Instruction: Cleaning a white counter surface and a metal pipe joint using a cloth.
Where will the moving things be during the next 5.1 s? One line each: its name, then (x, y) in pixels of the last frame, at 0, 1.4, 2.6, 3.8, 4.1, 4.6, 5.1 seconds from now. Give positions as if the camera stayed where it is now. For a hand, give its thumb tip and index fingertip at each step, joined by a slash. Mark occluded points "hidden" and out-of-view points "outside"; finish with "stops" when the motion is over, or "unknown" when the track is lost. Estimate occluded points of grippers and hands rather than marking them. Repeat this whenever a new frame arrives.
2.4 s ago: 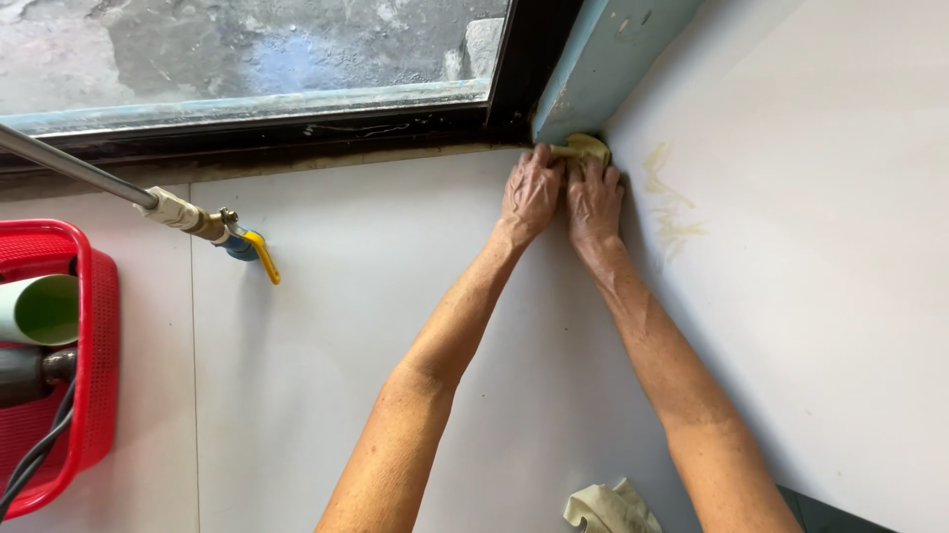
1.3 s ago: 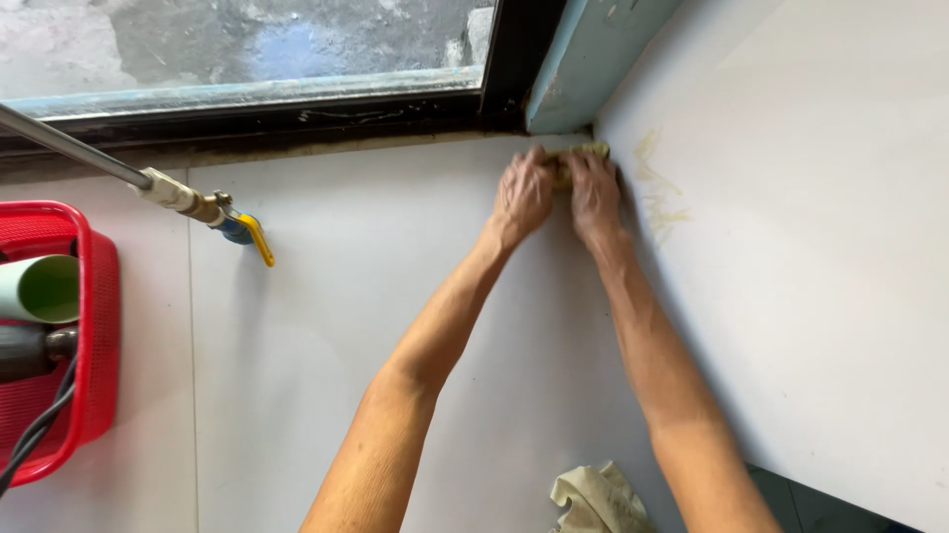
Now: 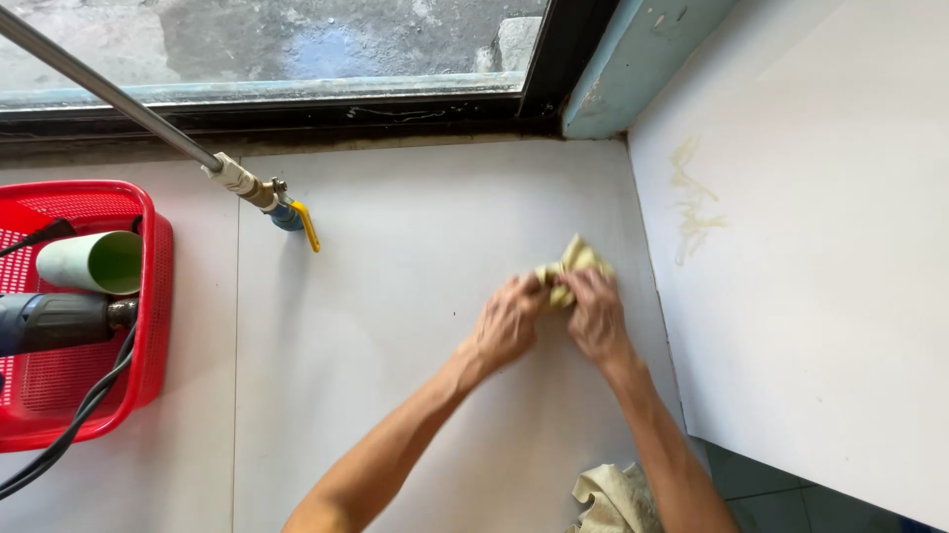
yellow cloth: (572, 272) (472, 292) (550, 172) (486, 382) (491, 399) (475, 420) (492, 413)
pale cream crumpled cloth: (615, 502) (615, 502) (615, 502) (618, 501) (417, 472) (274, 452) (274, 452)
left hand: (523, 310)/(552, 292) (438, 304)/(455, 291) (514, 196)/(524, 175) (459, 433)/(464, 392) (475, 456)/(465, 405) (453, 459)/(451, 431) (464, 467)/(466, 436)
right hand: (583, 291)/(563, 276) (499, 292)/(476, 277) (565, 198)/(537, 178) outside/(623, 532) outside/(378, 525) (314, 436)/(321, 382) (506, 454)/(473, 400)

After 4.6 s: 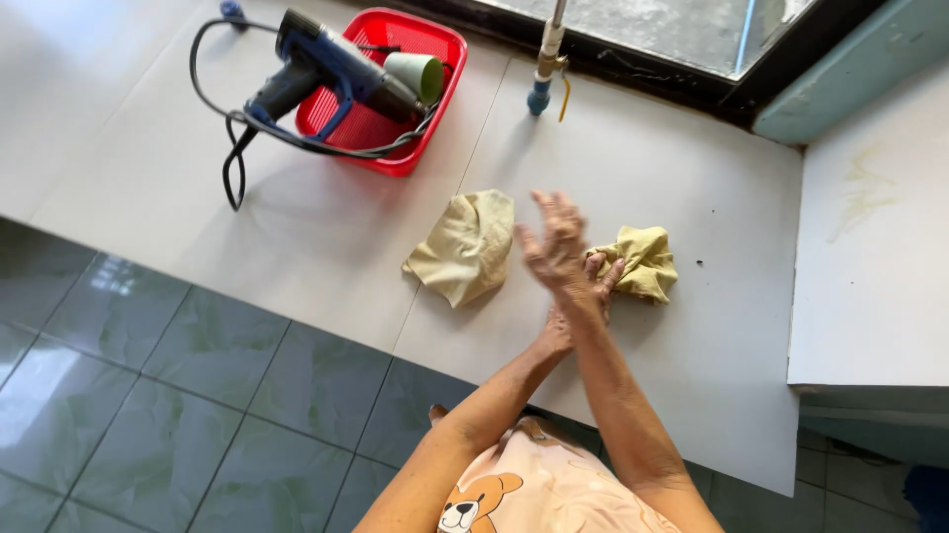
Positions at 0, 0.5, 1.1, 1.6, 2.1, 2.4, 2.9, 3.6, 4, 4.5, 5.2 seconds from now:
yellow cloth: (638, 264) (644, 272) (730, 174) (718, 166) (687, 299) (708, 232) (692, 347) (699, 313) (686, 460) (705, 525) (656, 220)
left hand: (600, 292)/(619, 262) (604, 302)/(623, 275) (710, 183)/(727, 172) (676, 176)/(699, 165) (657, 295)/(673, 294) (679, 237)/(694, 235) (666, 346)/(681, 345) (674, 315)/(691, 310) (653, 461)/(667, 449) (678, 503)/(688, 496) (640, 222)/(649, 210)
right hand: (519, 228)/(538, 196) (636, 309)/(627, 263) (745, 186)/(736, 175) (719, 192)/(710, 165) (704, 310)/(687, 294) (725, 241)/(709, 226) (710, 351)/(696, 337) (708, 332)/(701, 310) (700, 471)/(686, 447) (726, 524)/(726, 508) (675, 219)/(670, 209)

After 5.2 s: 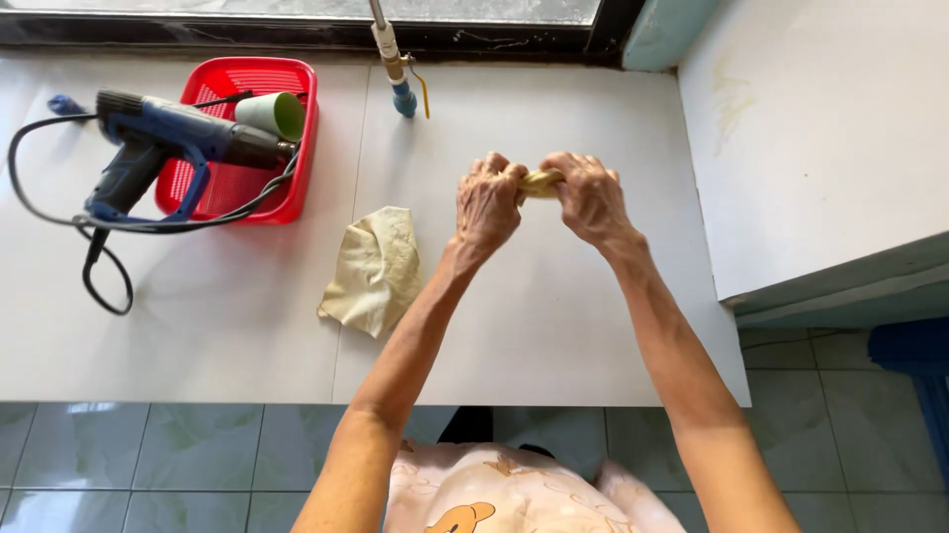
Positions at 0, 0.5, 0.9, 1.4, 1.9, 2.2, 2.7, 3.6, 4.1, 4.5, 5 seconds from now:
yellow cloth: (540, 182) (538, 188) (552, 288) (570, 408) (637, 435) (647, 431) (662, 457) (675, 460) outside (665, 508) (658, 495)
left hand: (525, 189)/(528, 176) (514, 208)/(528, 184) (545, 305)/(538, 289) (563, 422)/(555, 404) (601, 410)/(608, 377) (638, 410)/(642, 400) (643, 415)/(640, 395) (602, 404)/(611, 406) (625, 503)/(630, 425) (675, 497)/(675, 477) (633, 474)/(643, 436)
right hand: (557, 176)/(549, 168) (550, 204)/(530, 192) (554, 305)/(546, 292) (580, 428)/(569, 411) (660, 426)/(639, 414) (693, 431)/(659, 414) (712, 452)/(704, 437) (767, 453)/(756, 455) (700, 484)/(684, 477) (705, 511)/(708, 488) (708, 494)/(707, 477)

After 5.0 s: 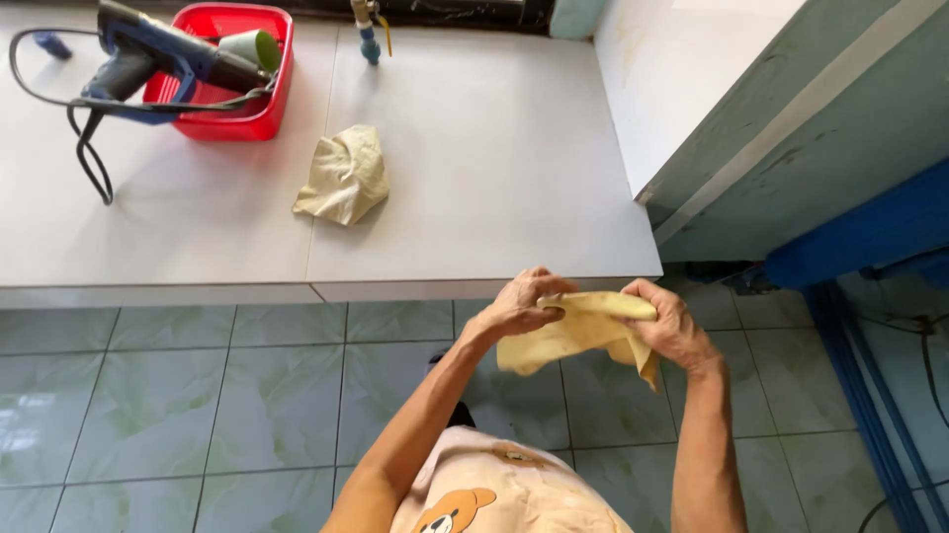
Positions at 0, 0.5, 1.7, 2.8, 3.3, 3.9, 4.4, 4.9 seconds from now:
yellow cloth: (581, 329) (565, 296) (579, 247) (505, 179) (568, 88) (525, 177) (519, 204) (524, 212)
left hand: (561, 316)/(569, 287) (551, 274)/(560, 253) (570, 204)/(576, 178) (474, 191)/(478, 184) (481, 96)/(498, 63) (487, 110)/(497, 100) (453, 221)/(473, 225) (475, 197)/(466, 188)
right hand: (618, 315)/(617, 304) (594, 292)/(589, 275) (675, 218)/(650, 199) (575, 194)/(555, 187) (636, 85)/(614, 59) (580, 117)/(564, 111) (557, 238)/(545, 222) (565, 204)/(577, 179)

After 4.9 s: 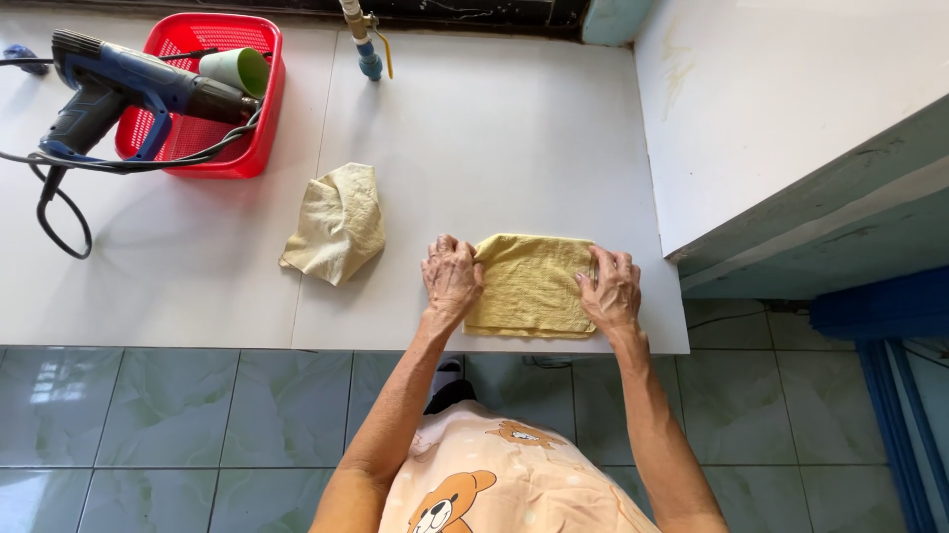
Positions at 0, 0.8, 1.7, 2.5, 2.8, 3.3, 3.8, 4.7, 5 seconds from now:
yellow cloth: (532, 286) (566, 280) (550, 229) (527, 40) (530, 55) (538, 120) (552, 223) (568, 271) (542, 165)
left hand: (479, 267)/(469, 256) (531, 257)/(562, 255) (532, 214)/(544, 201) (506, 66)/(521, 43) (513, 85)/(525, 59) (519, 150)/(534, 121) (529, 256)/(546, 227) (538, 276)/(561, 257) (522, 181)/(542, 165)
right hand: (579, 278)/(593, 251) (556, 292)/(573, 281) (568, 218)/(568, 210) (549, 63)/(535, 43) (547, 80)/(532, 57) (558, 143)/(540, 119) (574, 249)/(552, 224) (601, 263)/(574, 256) (579, 176)/(554, 160)

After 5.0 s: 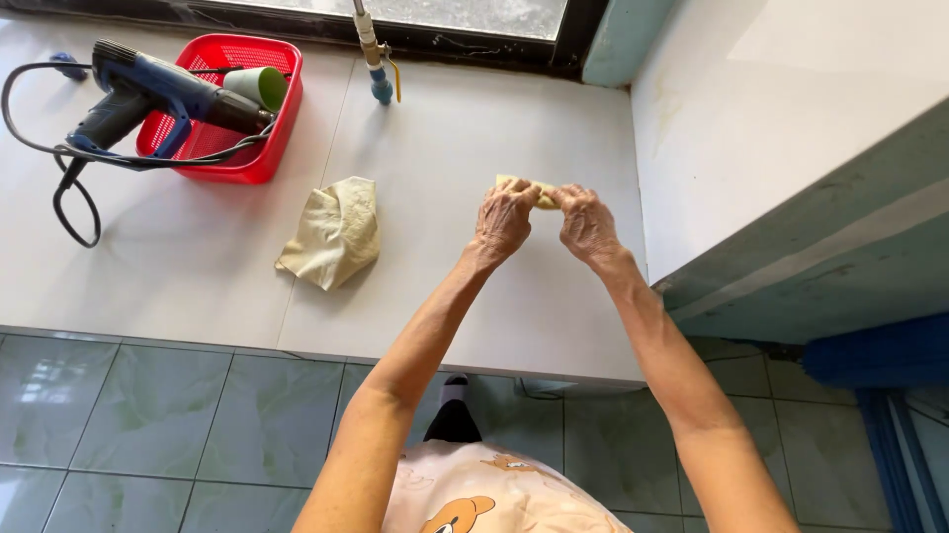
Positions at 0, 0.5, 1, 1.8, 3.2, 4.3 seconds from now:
yellow cloth: (537, 194) (534, 256) (530, 355) (500, 151) (482, 160) (471, 375)
left hand: (515, 208)/(536, 194) (522, 276)/(535, 257) (518, 376)/(522, 360) (471, 148)/(494, 138) (473, 186)/(484, 160) (438, 391)/(464, 362)
right hand: (572, 208)/(549, 190) (549, 262)/(548, 255) (552, 350)/(545, 347) (516, 142)/(503, 137) (503, 169)/(494, 161) (493, 373)/(477, 366)

